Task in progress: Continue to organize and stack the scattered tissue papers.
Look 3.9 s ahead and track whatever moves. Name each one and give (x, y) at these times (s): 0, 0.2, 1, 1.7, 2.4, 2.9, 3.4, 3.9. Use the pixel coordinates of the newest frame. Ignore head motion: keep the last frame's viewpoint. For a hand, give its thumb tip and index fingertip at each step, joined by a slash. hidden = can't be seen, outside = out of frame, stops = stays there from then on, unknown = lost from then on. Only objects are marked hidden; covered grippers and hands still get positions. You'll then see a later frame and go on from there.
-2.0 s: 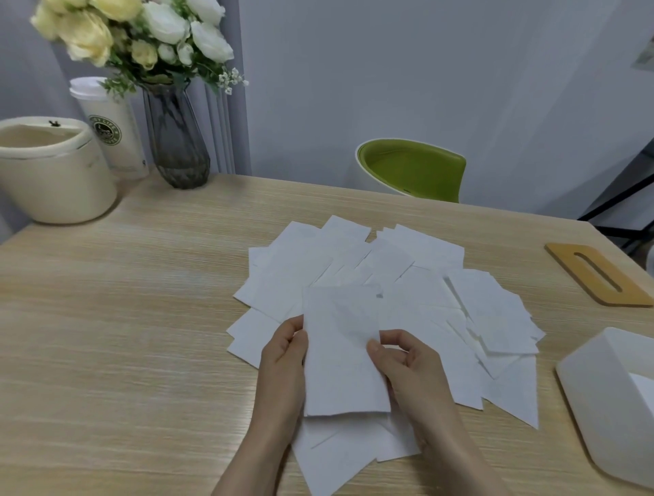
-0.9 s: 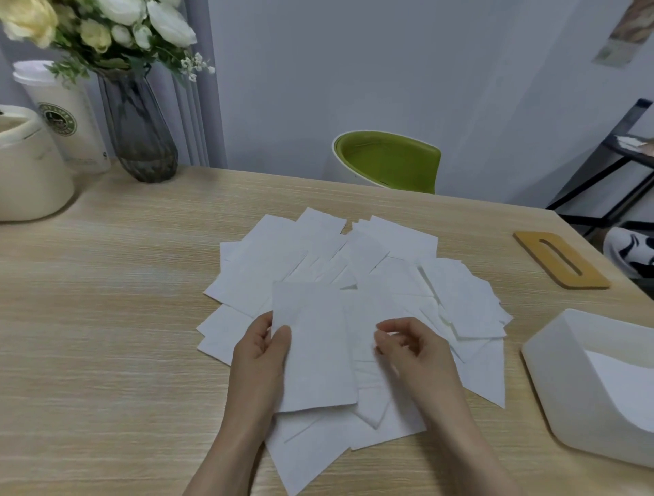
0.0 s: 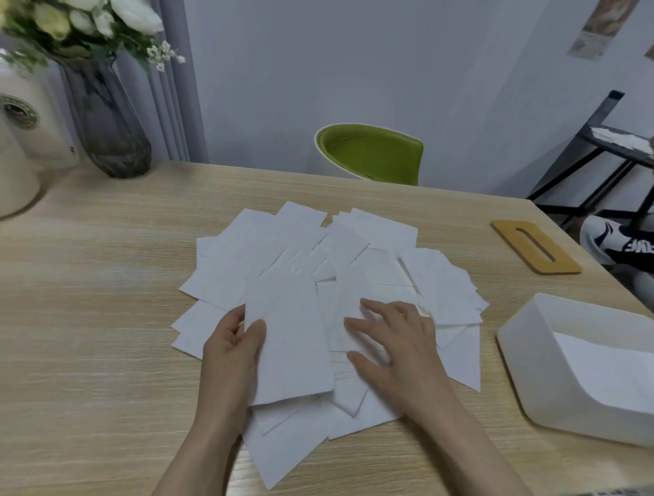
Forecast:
stack of white tissues: (288, 340) (288, 340) (287, 339) (286, 338) (289, 340) (336, 352) (331, 355) (342, 354)
white tissue sheet: (370, 304) (370, 304) (367, 302) (387, 310) (409, 362) (417, 355) (387, 345) (342, 346)
left hand: (262, 322)/(268, 304) (262, 322)/(267, 304) (261, 323)/(267, 305) (260, 323)/(266, 306) (264, 324)/(269, 304) (304, 334)/(315, 313) (301, 334)/(318, 318) (306, 326)/(321, 316)
right hand: (349, 355)/(347, 324) (352, 361)/(335, 327) (342, 342)/(333, 335) (416, 313)/(424, 322) (435, 388)/(433, 382) (441, 365)/(440, 363) (409, 360)/(402, 362) (366, 354)/(364, 355)

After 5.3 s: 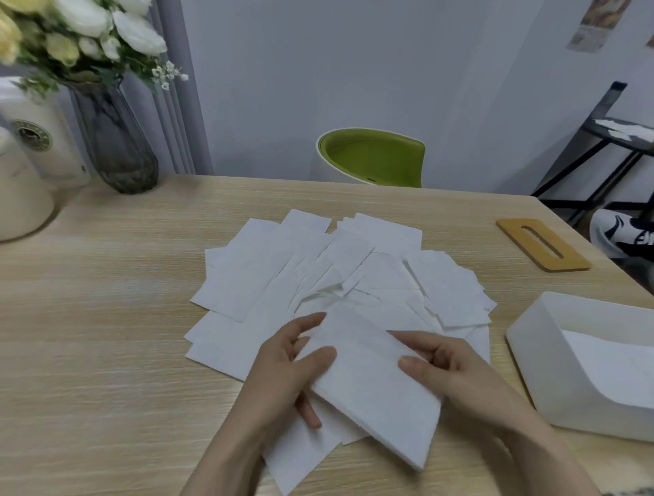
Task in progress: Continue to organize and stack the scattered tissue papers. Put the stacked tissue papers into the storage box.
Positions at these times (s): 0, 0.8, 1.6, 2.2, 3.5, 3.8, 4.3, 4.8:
stack of white tissues: (370, 380) (373, 332) (400, 329) (606, 331) (626, 372) (616, 369) stops
white tissue sheet: (372, 378) (373, 332) (401, 329) (609, 331) (630, 372) hidden hidden hidden
left hand: (332, 350)/(325, 314) (331, 322)/(336, 323) (341, 315)/(349, 306) (535, 304)/(552, 297) (596, 343)/(560, 357) (566, 338)/(563, 323) (364, 339)/(363, 330) (351, 342)/(360, 335)
right hand: (393, 359)/(378, 336) (402, 348)/(399, 323) (458, 334)/(461, 314) outside outside/(653, 384) outside/(651, 365) (446, 336)/(441, 316) (452, 315)/(449, 314)

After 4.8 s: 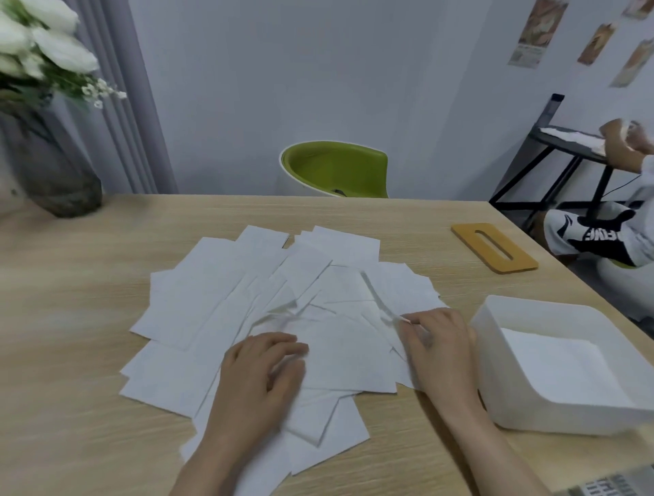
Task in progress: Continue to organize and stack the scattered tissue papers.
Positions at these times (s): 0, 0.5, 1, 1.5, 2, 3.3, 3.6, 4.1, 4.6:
white tissue sheet: (402, 294) (290, 337) (272, 345) (282, 358) (283, 363) (288, 371) stops
white tissue sheet: hidden hidden (344, 350) (348, 351) (371, 381) (290, 369) stops
left hand: (300, 363)/(311, 353) (281, 337)/(278, 373) (259, 335)/(271, 331) (256, 344)/(258, 326) (248, 344)/(263, 335) (254, 338)/(268, 333) (247, 334)/(267, 330) (262, 348)/(267, 328) (263, 345)/(262, 329)
right hand: (405, 325)/(402, 323) (299, 385)/(288, 377) (335, 366)/(339, 351) (319, 344)/(336, 309) (379, 353)/(381, 359) (310, 358)/(316, 366) (311, 357)/(316, 366) (353, 334)/(352, 336) (381, 337)/(374, 313)

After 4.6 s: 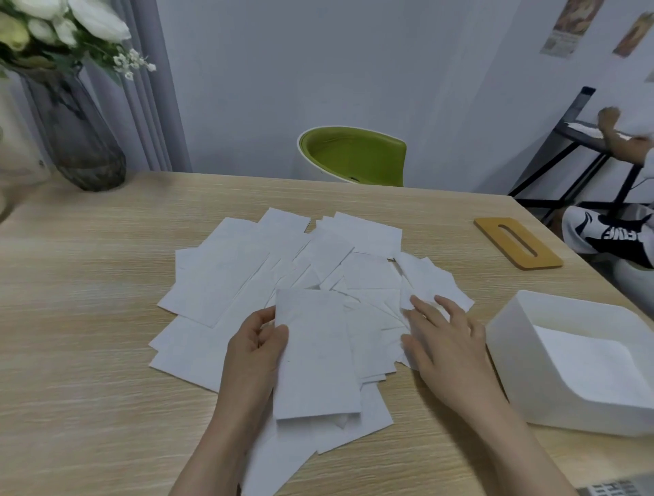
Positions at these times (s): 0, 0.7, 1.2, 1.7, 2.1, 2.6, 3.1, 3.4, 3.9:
white tissue sheet: (316, 354) (314, 354) (316, 353) (315, 354) (315, 354) (300, 355) (314, 350) stops
white tissue sheet: (429, 313) (415, 310) (409, 307) (396, 346) (400, 340) (354, 330) (318, 343) stops
left hand: (290, 326)/(288, 311) (282, 326)/(285, 309) (283, 329)/(288, 312) (282, 330)/(288, 314) (284, 328)/(288, 312) (274, 325)/(289, 313) (276, 321)/(289, 310) (282, 315)/(294, 308) (277, 315)/(290, 300)
right hand: (407, 325)/(399, 301) (454, 304)/(449, 279) (426, 303)/(432, 266) (406, 333)/(414, 285) (415, 327)/(411, 304) (369, 307)/(362, 308) (336, 322)/(328, 322) (333, 326)/(324, 328) (332, 335)/(356, 290)

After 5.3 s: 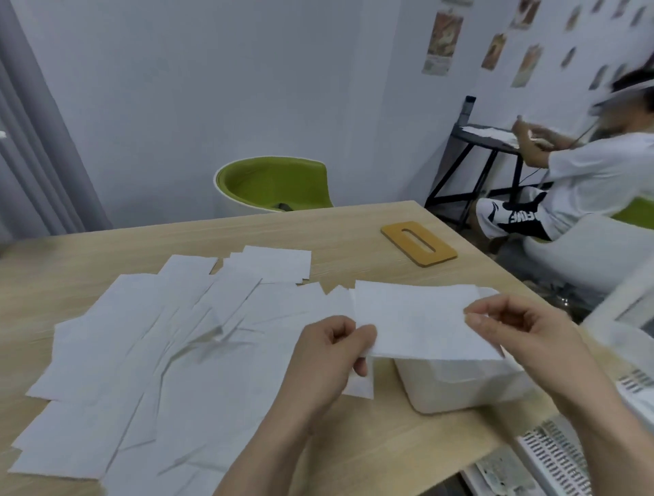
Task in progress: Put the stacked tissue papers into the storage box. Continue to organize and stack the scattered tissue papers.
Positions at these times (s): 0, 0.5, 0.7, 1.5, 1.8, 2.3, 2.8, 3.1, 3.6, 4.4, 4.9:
white tissue sheet: (424, 321) (466, 319) (465, 326) (461, 346) (460, 347) (471, 339) stops
white tissue sheet: (424, 321) (482, 315) (483, 324) (477, 343) (475, 345) hidden hidden hidden hidden hidden hidden
white tissue sheet: (318, 345) (318, 345) (318, 345) (318, 345) (318, 345) (318, 345) (318, 345) (297, 352) (282, 355) (212, 393) (196, 392)
left hand: (369, 328)/(356, 355) (435, 312)/(438, 293) (433, 320)/(439, 299) (444, 339)/(449, 333) (435, 333)/(440, 322) (288, 364)/(292, 350) (206, 387)/(207, 379) (205, 388)/(206, 380) (203, 375)/(207, 379) (179, 382)/(185, 382) (162, 378)/(171, 377)
right hand: (465, 319)/(465, 317) (520, 319)/(514, 312) (519, 322)/(511, 316) (509, 330)/(500, 325) (508, 333)/(506, 321) (396, 353)/(395, 352) (306, 377)/(308, 324) (286, 351)/(321, 301) (283, 338)/(280, 339) (221, 382)/(224, 383) (213, 382)/(215, 385)

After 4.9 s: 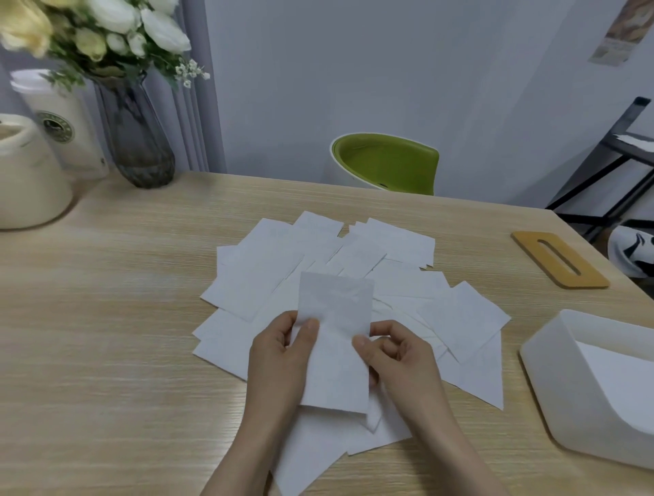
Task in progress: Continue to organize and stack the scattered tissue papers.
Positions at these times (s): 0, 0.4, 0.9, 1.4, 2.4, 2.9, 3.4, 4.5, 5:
white tissue sheet: (335, 342) (262, 330) (263, 332) (283, 329) (243, 302) (281, 312) (320, 318) (345, 349) (350, 352)
white tissue sheet: hidden (336, 343) (336, 338) (372, 345) (475, 288) (399, 299) (401, 299) (433, 347) (356, 348)
left hand: (312, 320)/(321, 321) (233, 315)/(240, 309) (235, 318)/(242, 313) (256, 312)/(264, 306) (213, 287)/(221, 281) (253, 294)/(261, 289) (298, 301)/(311, 300) (323, 331)/(335, 324) (319, 324)/(335, 322)
right hand: (355, 338)/(357, 341) (331, 321)/(338, 283) (315, 290)/(311, 288) (404, 316)/(397, 316) (484, 227)/(488, 232) (418, 299)/(421, 300) (417, 292)/(418, 275) (456, 340)/(457, 340) (379, 340)/(379, 339)

